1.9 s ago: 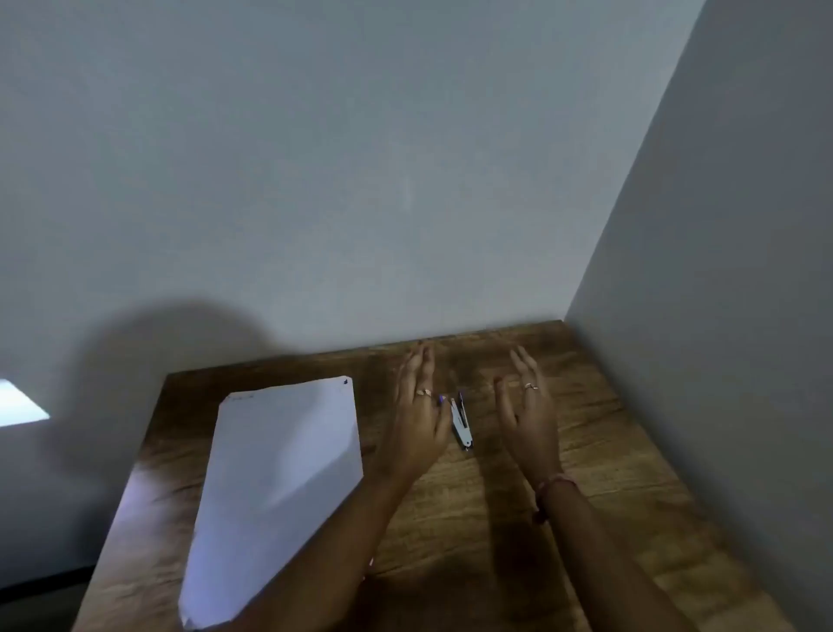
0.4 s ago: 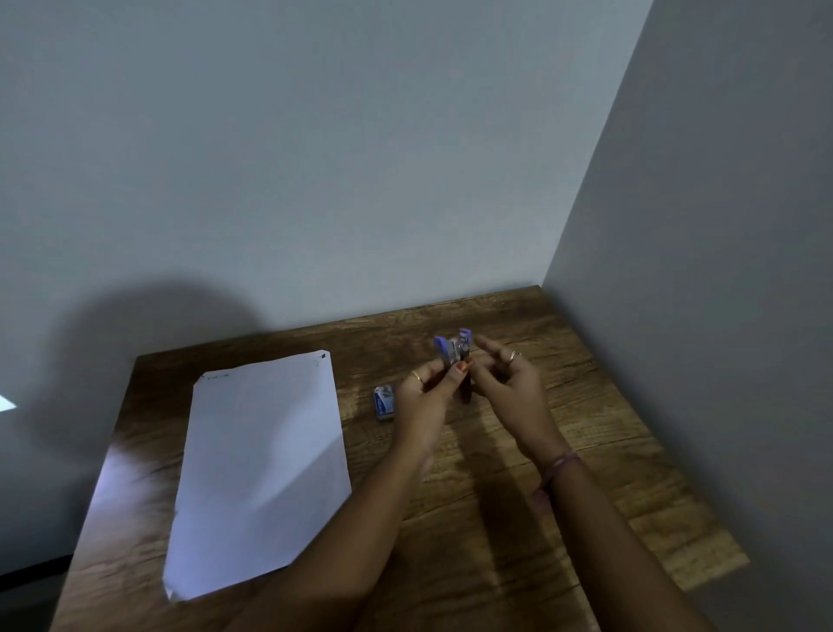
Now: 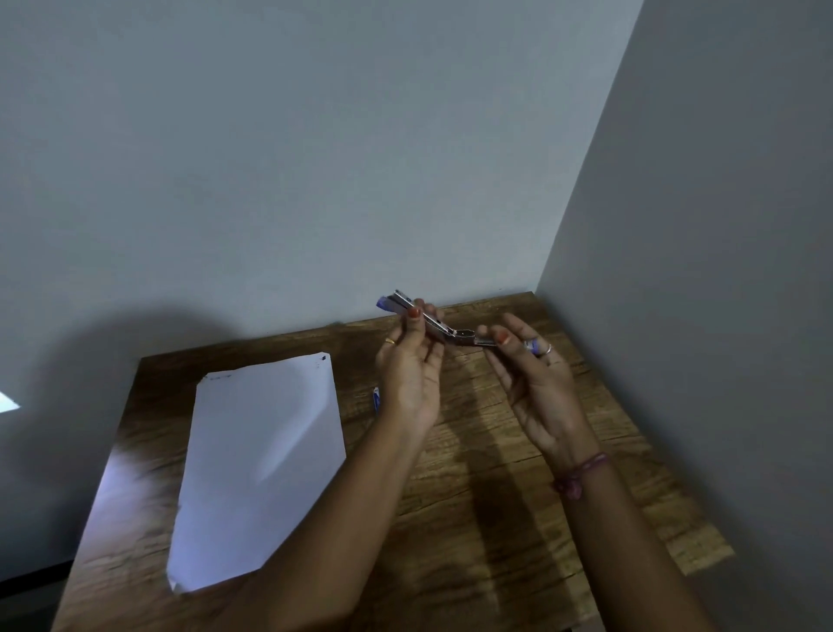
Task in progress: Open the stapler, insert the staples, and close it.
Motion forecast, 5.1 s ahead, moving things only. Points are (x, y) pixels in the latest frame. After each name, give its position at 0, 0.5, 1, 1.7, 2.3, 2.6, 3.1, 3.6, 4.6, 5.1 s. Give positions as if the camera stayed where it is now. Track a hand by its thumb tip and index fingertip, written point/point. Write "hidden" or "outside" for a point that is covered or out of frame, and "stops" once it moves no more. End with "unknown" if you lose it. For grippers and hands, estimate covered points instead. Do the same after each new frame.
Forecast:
blue and silver stapler: (453, 334) (483, 362) (478, 365) (494, 357) (482, 397) (482, 402) (470, 415) (457, 400) stops
left hand: (422, 312)/(427, 302) (472, 340)/(473, 317) (472, 315)/(470, 299) (434, 336)/(458, 340) (486, 375)/(501, 379) (490, 381)/(504, 388) (477, 398)/(488, 407) (460, 386)/(472, 391) (462, 381)/(474, 385) (463, 396)/(468, 392)
right hand: (500, 340)/(501, 319) (473, 316)/(466, 299) (473, 327)/(475, 315) (536, 297)/(528, 297) (518, 335)/(505, 317) (514, 343)/(499, 332) (482, 384)/(480, 378) (487, 395)/(472, 378) (510, 370)/(477, 354) (489, 395)/(473, 393)

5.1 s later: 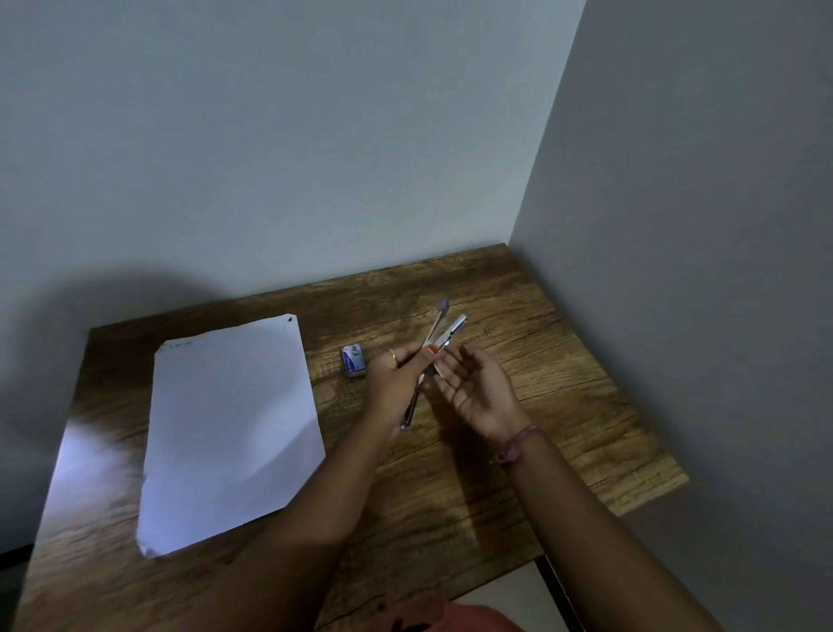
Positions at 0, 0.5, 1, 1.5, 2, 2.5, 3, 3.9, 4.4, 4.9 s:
blue and silver stapler: (429, 354) (473, 347) (475, 356) (448, 346) (416, 345) (418, 366) (423, 348) (435, 338) (419, 346) (419, 346)
small blue staple box: (353, 360) (353, 360) (353, 360) (353, 360) (353, 360) (353, 360) (353, 360) (366, 361) (398, 366) (413, 377)
short strip of staples: hidden hidden hidden (437, 382) (454, 384) (454, 384) (454, 384) (454, 384) hidden hidden
left hand: (432, 350)/(437, 345) (454, 352)/(456, 342) (452, 360)/(458, 341) (425, 354)/(429, 335) (406, 355)/(410, 338) (416, 360)/(429, 356) (408, 363)/(415, 360) (378, 365)/(356, 361) (407, 380)/(389, 345) (423, 389)/(408, 354)
right hand: (459, 347)/(442, 346) (457, 362)/(452, 357) (464, 368)/(451, 360) (469, 365)/(445, 357) (511, 359)/(489, 352) (465, 327)/(462, 304) (469, 332)/(463, 325) (494, 356)/(494, 344) (417, 361)/(416, 357) (423, 377)/(422, 377)

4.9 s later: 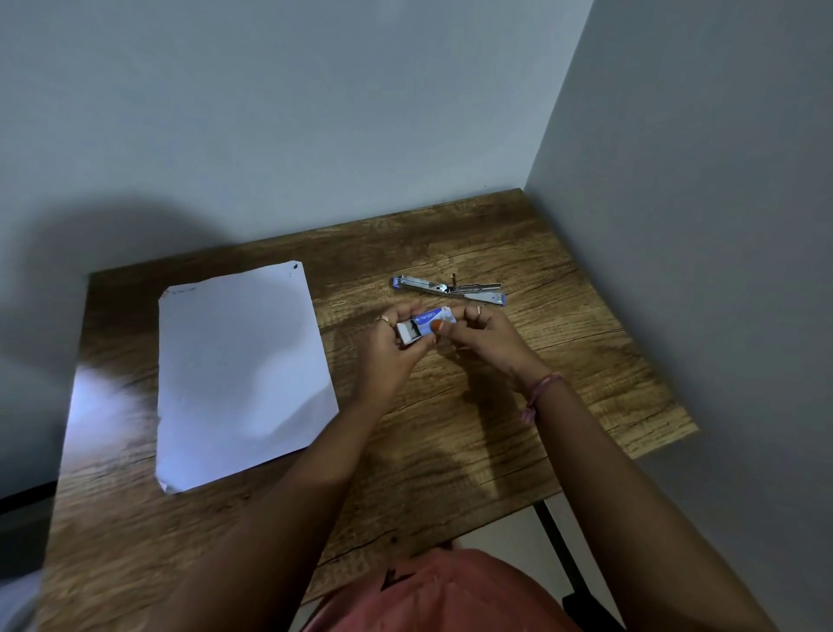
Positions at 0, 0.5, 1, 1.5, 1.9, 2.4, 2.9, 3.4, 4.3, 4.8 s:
small blue staple box: (426, 324) (426, 327) (416, 330) (416, 329) (410, 336) (407, 343) (409, 346) (409, 332) (392, 327) (402, 330)
left hand: (435, 338)/(420, 302) (425, 349)/(412, 308) (420, 350)/(403, 312) (421, 346)/(404, 310) (422, 346)/(405, 310) (430, 350)/(417, 318) (434, 354)/(421, 317) (420, 349)/(396, 316) (401, 346)/(373, 306) (412, 349)/(396, 318)
right hand: (436, 325)/(434, 326) (444, 322)/(442, 319) (436, 326)/(440, 306) (436, 323)/(440, 302) (420, 328)/(424, 320) (408, 335)/(414, 324) (414, 340)/(415, 338) (441, 321)/(441, 322) (428, 363)/(432, 359) (438, 317)/(434, 319)

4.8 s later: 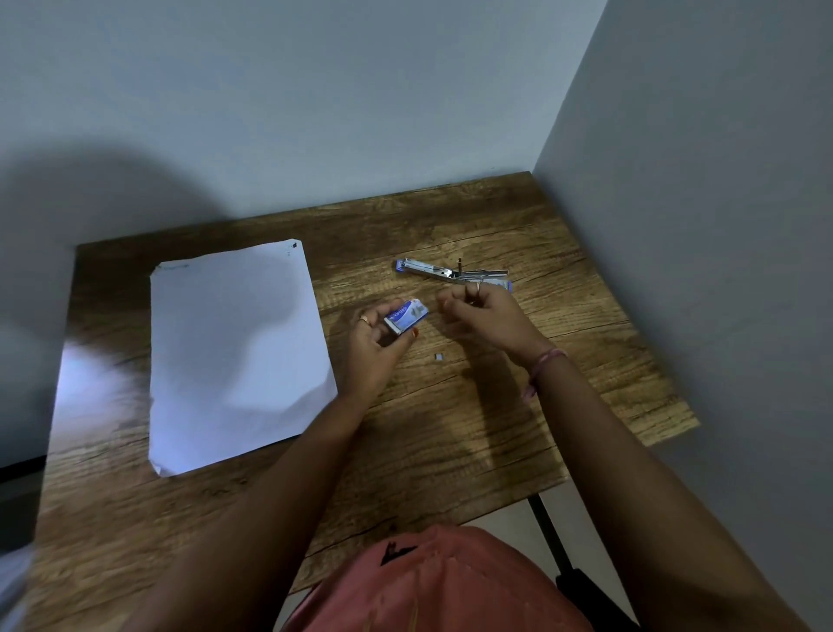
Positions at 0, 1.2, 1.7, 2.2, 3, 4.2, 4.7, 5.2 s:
blue and silver stapler: (453, 274) (453, 274) (453, 274) (453, 274) (453, 274) (453, 274) (453, 274) (466, 260)
small blue staple box: (406, 315) (417, 305) (411, 309) (400, 321) (409, 313) (382, 311) stops
left hand: (415, 336)/(400, 303) (424, 326)/(408, 294) (418, 325)/(401, 295) (419, 332)/(402, 302) (420, 337)/(391, 296) (389, 314)/(364, 294) (409, 286)/(379, 254) (410, 289)/(404, 263)
right hand: (443, 304)/(439, 305) (455, 288)/(451, 289) (473, 325)/(472, 318) (407, 315)/(402, 297) (434, 304)/(417, 300) (434, 362)/(431, 343) (451, 332)/(445, 323) (473, 314)/(475, 293)

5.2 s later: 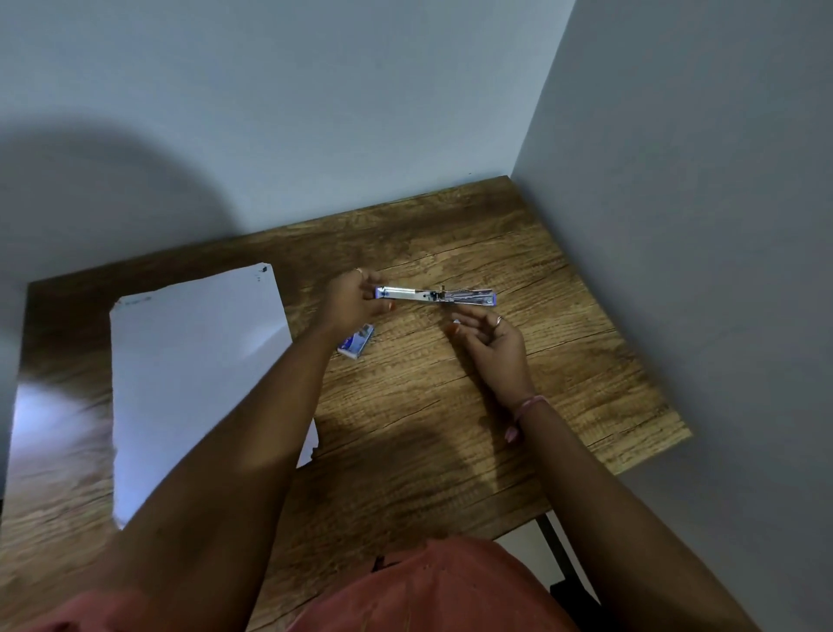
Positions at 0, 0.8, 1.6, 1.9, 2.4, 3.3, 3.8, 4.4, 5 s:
blue and silver stapler: (435, 296) (410, 282) (394, 322) (393, 322) (399, 318) (410, 335) stops
left hand: (388, 309)/(381, 282) (365, 257)/(364, 245) (352, 252)/(356, 245) (352, 242)/(353, 226) (353, 239)/(353, 216) (355, 252)/(360, 236) (360, 248)/(371, 236) (352, 250)/(362, 239) (351, 248)/(361, 238)
right hand: (454, 333)/(456, 310) (474, 328)/(474, 309) (447, 315)/(444, 294) (425, 314)/(431, 287) (425, 304)/(427, 288) (475, 295)/(451, 284) (477, 309)/(434, 305) (490, 310)/(457, 303) (490, 303)/(435, 297)

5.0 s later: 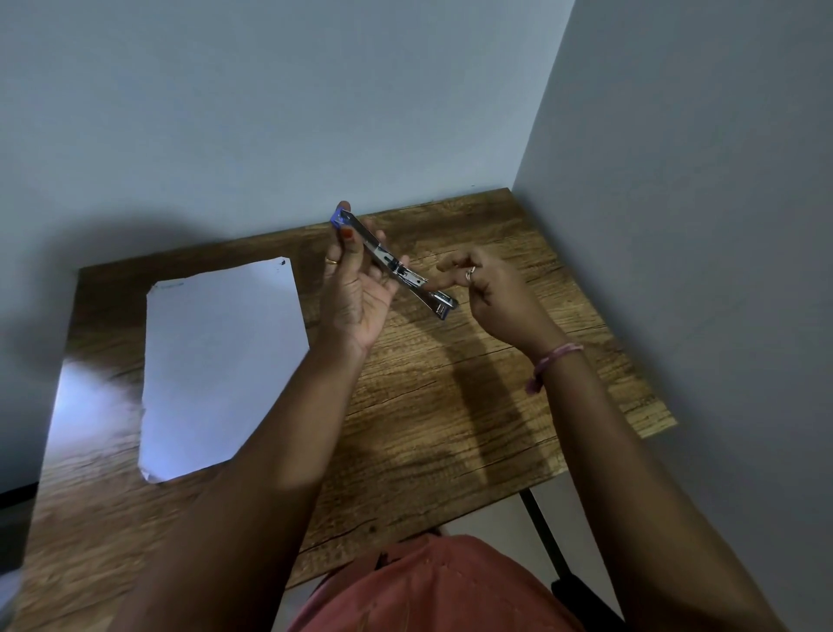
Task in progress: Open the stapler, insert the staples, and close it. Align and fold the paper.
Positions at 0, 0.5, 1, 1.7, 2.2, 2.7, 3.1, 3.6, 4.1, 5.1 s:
blue and silver stapler: (396, 267) (399, 270) (392, 267) (394, 268) (427, 297) (442, 303) (437, 308) (437, 307) (432, 306) (412, 301)
left hand: (358, 232)/(366, 219) (361, 232)/(368, 218) (349, 228)/(352, 209) (345, 238)/(352, 228) (420, 277)/(419, 264) (438, 287)/(446, 292) (435, 291)/(439, 300) (446, 308)/(447, 294) (437, 323)/(432, 307) (319, 338)/(323, 321)
right hand: (481, 286)/(432, 279) (483, 290)/(438, 279) (486, 282)/(462, 268) (445, 316)/(454, 288) (442, 285)/(446, 261) (442, 265)/(405, 277) (435, 272)/(401, 285) (433, 277)/(412, 289) (436, 315)/(427, 306) (406, 309)/(416, 307)

